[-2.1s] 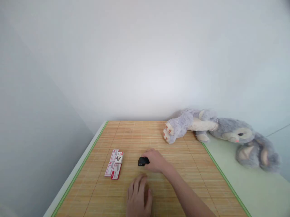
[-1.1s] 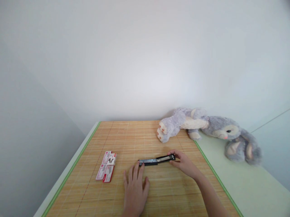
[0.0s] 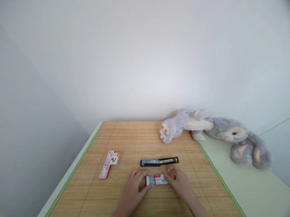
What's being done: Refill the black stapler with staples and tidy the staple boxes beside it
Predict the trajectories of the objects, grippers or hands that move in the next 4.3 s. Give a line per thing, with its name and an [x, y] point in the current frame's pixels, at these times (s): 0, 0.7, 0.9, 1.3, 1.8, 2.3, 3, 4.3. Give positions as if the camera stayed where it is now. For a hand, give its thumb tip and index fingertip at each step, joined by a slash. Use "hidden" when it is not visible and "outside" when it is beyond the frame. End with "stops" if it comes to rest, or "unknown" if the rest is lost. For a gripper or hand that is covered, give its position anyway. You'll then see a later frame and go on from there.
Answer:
black stapler: [159, 162] [159, 162] [159, 162] [159, 162] [159, 162] [159, 162] [159, 162] [153, 166]
red and grey staple box: [159, 180] [150, 180] [155, 179] [160, 181] [161, 180] [160, 181] [160, 181] [157, 181]
left hand: [149, 186]/[149, 172] [149, 187]/[149, 172] [148, 187]/[149, 175] [154, 188]/[155, 181] [152, 188]/[155, 179] [153, 189]/[157, 179] [153, 187]/[155, 181] [149, 172]/[148, 165]
right hand: [165, 175]/[166, 175] [154, 180]/[154, 181] [158, 177]/[157, 179] [162, 179]/[161, 180] [169, 177]/[167, 178] [163, 183]/[161, 176] [166, 186]/[162, 179] [150, 168]/[148, 168]

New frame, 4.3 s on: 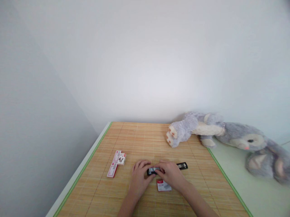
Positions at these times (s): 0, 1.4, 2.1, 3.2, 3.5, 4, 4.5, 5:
black stapler: [159, 169] [156, 171] [165, 169] [166, 174] stops
red and grey staple box: [164, 186] [164, 186] [164, 186] [161, 182] [158, 186] [158, 186] hidden hidden
white staple box with red border: [112, 170] [112, 170] [113, 170] [141, 175] [140, 181] [160, 185] [158, 182] [158, 182]
white staple box with red border: [117, 157] [117, 157] [117, 157] [117, 157] [117, 157] [117, 157] [117, 157] [130, 171]
left hand: [155, 175]/[155, 168] [154, 176]/[153, 167] [113, 175]/[110, 165] [165, 195]/[162, 175] [145, 190]/[146, 168] [161, 199]/[163, 176] [123, 160]/[123, 150] [126, 180]/[127, 163]
right hand: [157, 171]/[155, 171] [157, 168]/[156, 164] [164, 171]/[165, 170] [169, 176]/[167, 173] [169, 178]/[165, 173] [169, 179]/[165, 174] stops

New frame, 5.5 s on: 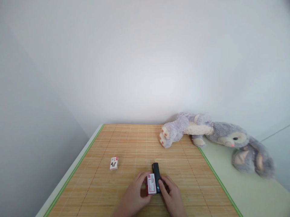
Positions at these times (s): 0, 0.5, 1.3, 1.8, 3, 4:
black stapler: [157, 177] [156, 177] [157, 177] [161, 175] [193, 170] [194, 170]
white staple box with red border: [151, 184] [151, 184] [150, 185] [156, 181] [191, 176] [190, 176]
small white box with black picture: [114, 163] [114, 163] [149, 169] [154, 168] [184, 163] [183, 162]
left hand: [148, 196]/[152, 174] [132, 174]/[131, 163] [146, 164]/[147, 162] [158, 182]/[151, 171] [187, 186]/[185, 167] [139, 188]/[140, 172]
right hand: [160, 181]/[156, 177] [160, 181]/[157, 177] [161, 182]/[158, 176] [162, 195]/[162, 175] [194, 186]/[195, 171] [177, 199]/[173, 182]

